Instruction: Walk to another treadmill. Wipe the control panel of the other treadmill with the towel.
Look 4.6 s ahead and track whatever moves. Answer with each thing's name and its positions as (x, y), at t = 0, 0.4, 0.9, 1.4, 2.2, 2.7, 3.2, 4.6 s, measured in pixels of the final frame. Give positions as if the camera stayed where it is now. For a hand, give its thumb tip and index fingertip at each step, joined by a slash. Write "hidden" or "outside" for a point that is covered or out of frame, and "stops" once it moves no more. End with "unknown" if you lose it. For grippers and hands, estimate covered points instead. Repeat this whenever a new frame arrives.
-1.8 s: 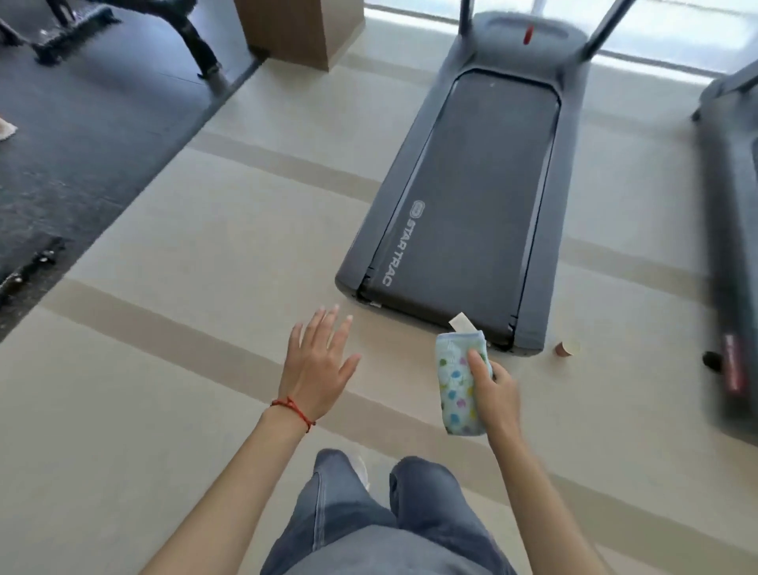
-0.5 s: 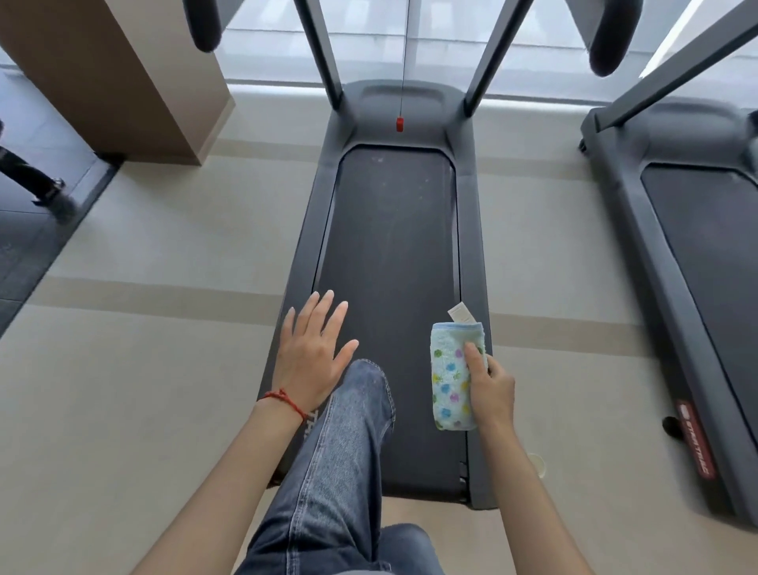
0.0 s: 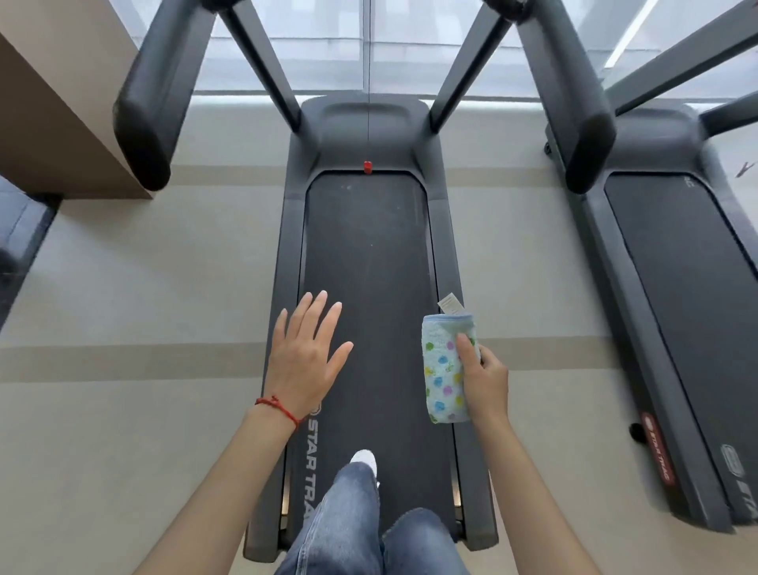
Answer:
light blue polka-dot towel: (448, 369) (458, 278) (464, 112) outside outside outside outside outside
left hand: (345, 338)/(332, 307) (351, 249)/(337, 225) (360, 101)/(345, 82) outside outside outside outside outside
right hand: (457, 336)/(455, 358) (468, 245)/(462, 266) (474, 82)/(473, 104) outside outside outside outside outside

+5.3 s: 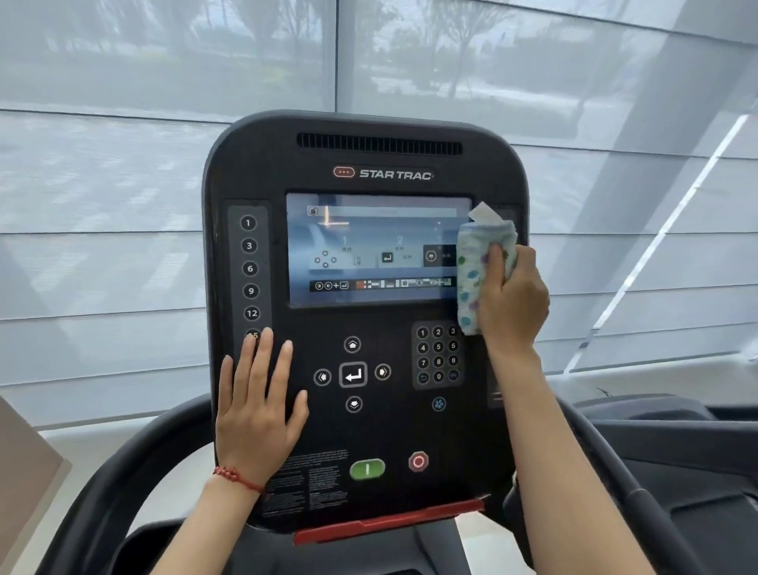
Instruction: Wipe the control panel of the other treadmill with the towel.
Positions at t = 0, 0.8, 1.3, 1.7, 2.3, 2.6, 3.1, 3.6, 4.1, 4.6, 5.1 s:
light blue polka-dot towel: (481, 274) (499, 252) (510, 402) (504, 317) (362, 368) (388, 369) (393, 410) (479, 430) (397, 437) (273, 455) (269, 446)
left hand: (298, 379)/(284, 338) (314, 373)/(300, 335) (312, 373)/(298, 336) (310, 373)/(298, 336) (282, 394)/(263, 353) (282, 395)/(264, 355) (280, 394)/(264, 355) (283, 418)/(266, 376) (282, 429)/(269, 385) (156, 471)/(148, 426) (130, 506)/(134, 489)
right hand: (500, 247)/(507, 259) (515, 227)/(520, 242) (524, 377)/(523, 388) (520, 296)/(522, 307) (374, 336)/(381, 346) (404, 338)/(412, 350) (408, 382)/(411, 394) (500, 413)/(505, 425) (413, 418)/(418, 424) (285, 425)/(302, 428) (280, 417)/(299, 418)

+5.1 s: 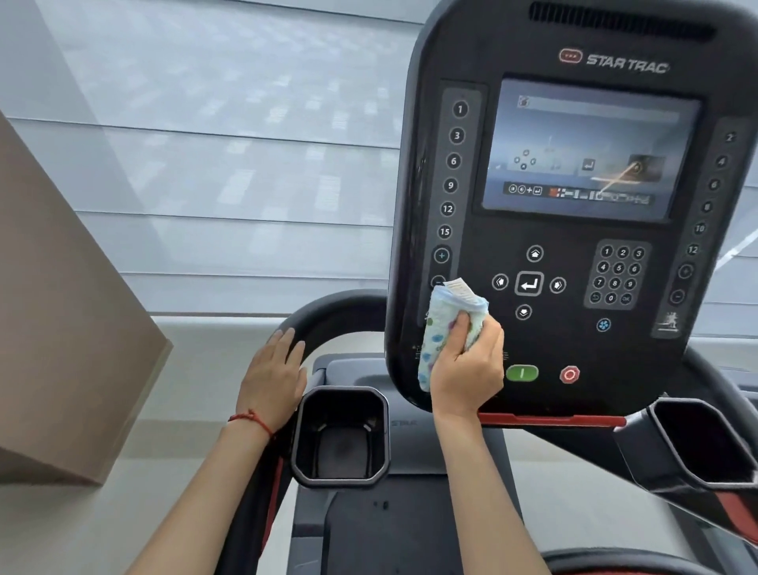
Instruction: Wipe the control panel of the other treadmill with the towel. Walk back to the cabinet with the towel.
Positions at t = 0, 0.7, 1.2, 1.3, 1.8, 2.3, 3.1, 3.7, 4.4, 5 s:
light blue polka-dot towel: (448, 336) (430, 317) (459, 109) (458, 116) (428, 324) (465, 400) outside hidden hidden hidden
left hand: (302, 370)/(294, 359) (306, 368)/(295, 358) (310, 349)/(296, 359) (310, 350)/(295, 360) (300, 393)/(295, 358) (321, 374)/(313, 350) outside/(757, 572) outside unknown
right hand: (471, 310)/(470, 317) (446, 289)/(448, 305) (484, 67)/(495, 85) (481, 77)/(495, 91) (441, 295)/(446, 312) (481, 362)/(476, 383) outside unknown

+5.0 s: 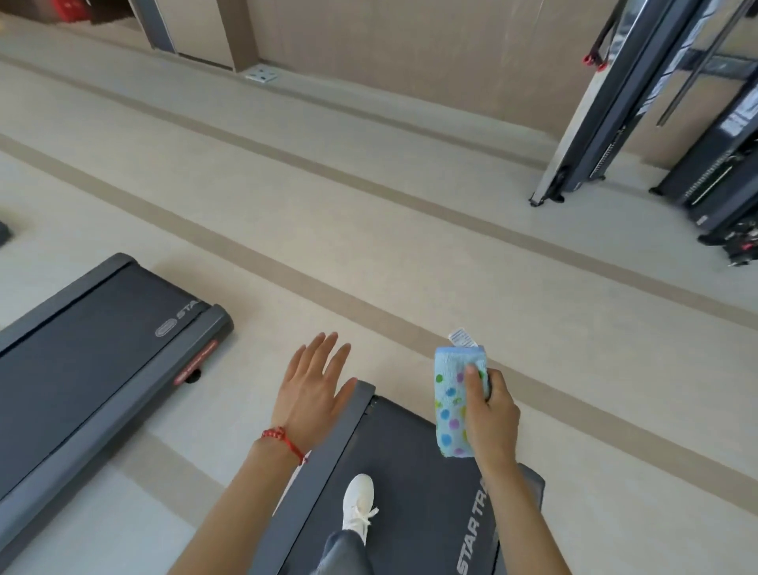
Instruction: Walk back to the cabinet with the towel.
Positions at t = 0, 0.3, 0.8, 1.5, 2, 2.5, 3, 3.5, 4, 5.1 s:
light blue polka-dot towel: (458, 401) (462, 324) (498, 239) (487, 180) (459, 138) (391, 118) (307, 116) (251, 95) (194, 71) (78, 40)
left hand: (354, 368)/(341, 354) (372, 280)/(362, 279) (429, 208)/(418, 213) (444, 160)/(437, 162) (421, 128)/(412, 133) (364, 120)/(354, 129) (282, 116)/(273, 129) (224, 99)/(215, 108) (166, 76)/(159, 86) (50, 40)/(48, 52)
right hand: (473, 366)/(469, 382) (477, 295)/(472, 311) (510, 220)/(507, 234) (496, 169)/(493, 175) (463, 127)/(461, 133) (387, 108)/(390, 113) (301, 107)/(305, 111) (245, 86)/(249, 91) (187, 61)/(191, 68) (72, 32)/(76, 36)

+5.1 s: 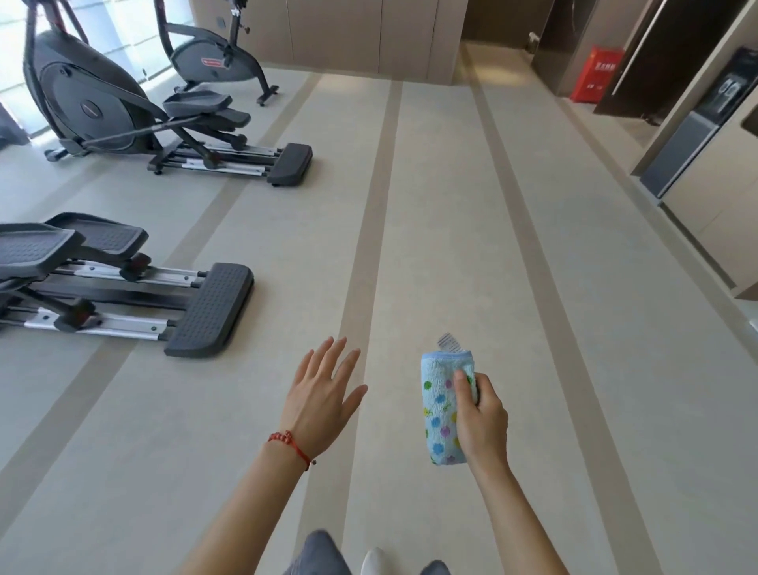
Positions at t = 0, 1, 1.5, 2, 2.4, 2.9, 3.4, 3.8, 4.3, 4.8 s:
light blue polka-dot towel: (447, 407) (401, 173) (395, 122) (393, 89) (404, 82) (437, 73) (471, 75) (488, 82) (545, 87) (604, 92)
left hand: (365, 374)/(351, 361) (360, 152)/(354, 160) (371, 108)/(365, 118) (373, 75)/(369, 85) (384, 68)/(381, 78) (426, 60)/(424, 69) (471, 61)/(476, 69) (495, 66)/(500, 76) (547, 75)/(551, 84) (602, 83)/(603, 92)
right hand: (460, 370)/(456, 392) (407, 158)/(405, 167) (401, 111)/(399, 118) (399, 80)/(397, 86) (410, 75)/(407, 79) (445, 67)/(441, 70) (482, 72)/(476, 74) (499, 80)/(492, 81) (558, 85)/(550, 85) (617, 89)/(609, 91)

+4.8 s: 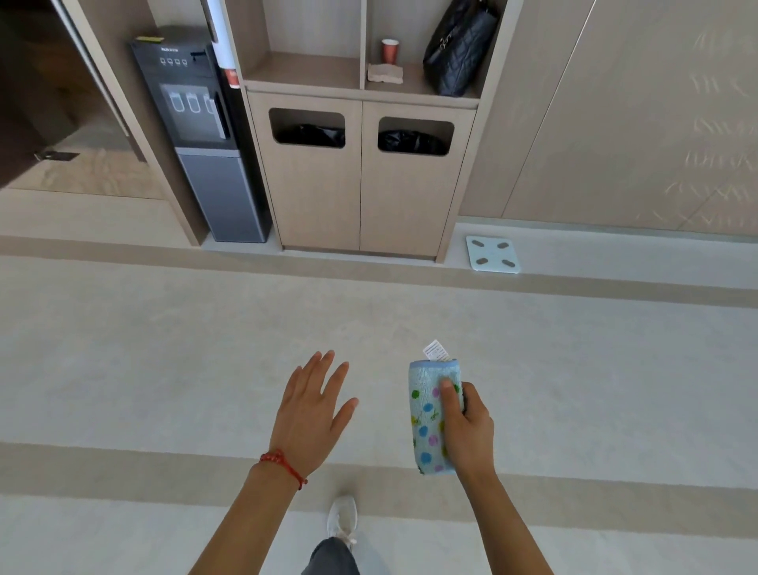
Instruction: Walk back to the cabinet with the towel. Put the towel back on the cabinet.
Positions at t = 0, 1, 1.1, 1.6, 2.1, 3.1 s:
light blue polka-dot towel: (435, 416) (401, 174) (393, 165) (356, 113) (341, 84) (337, 84)
left hand: (354, 389)/(342, 372) (358, 161)/(350, 168) (353, 154)/(345, 161) (321, 104)/(316, 112) (318, 75)/(314, 83) (310, 76)/(307, 91)
right hand: (447, 378)/(445, 403) (407, 157)/(405, 168) (399, 149)/(397, 158) (362, 102)/(360, 109) (345, 72)/(344, 81) (341, 69)/(346, 80)

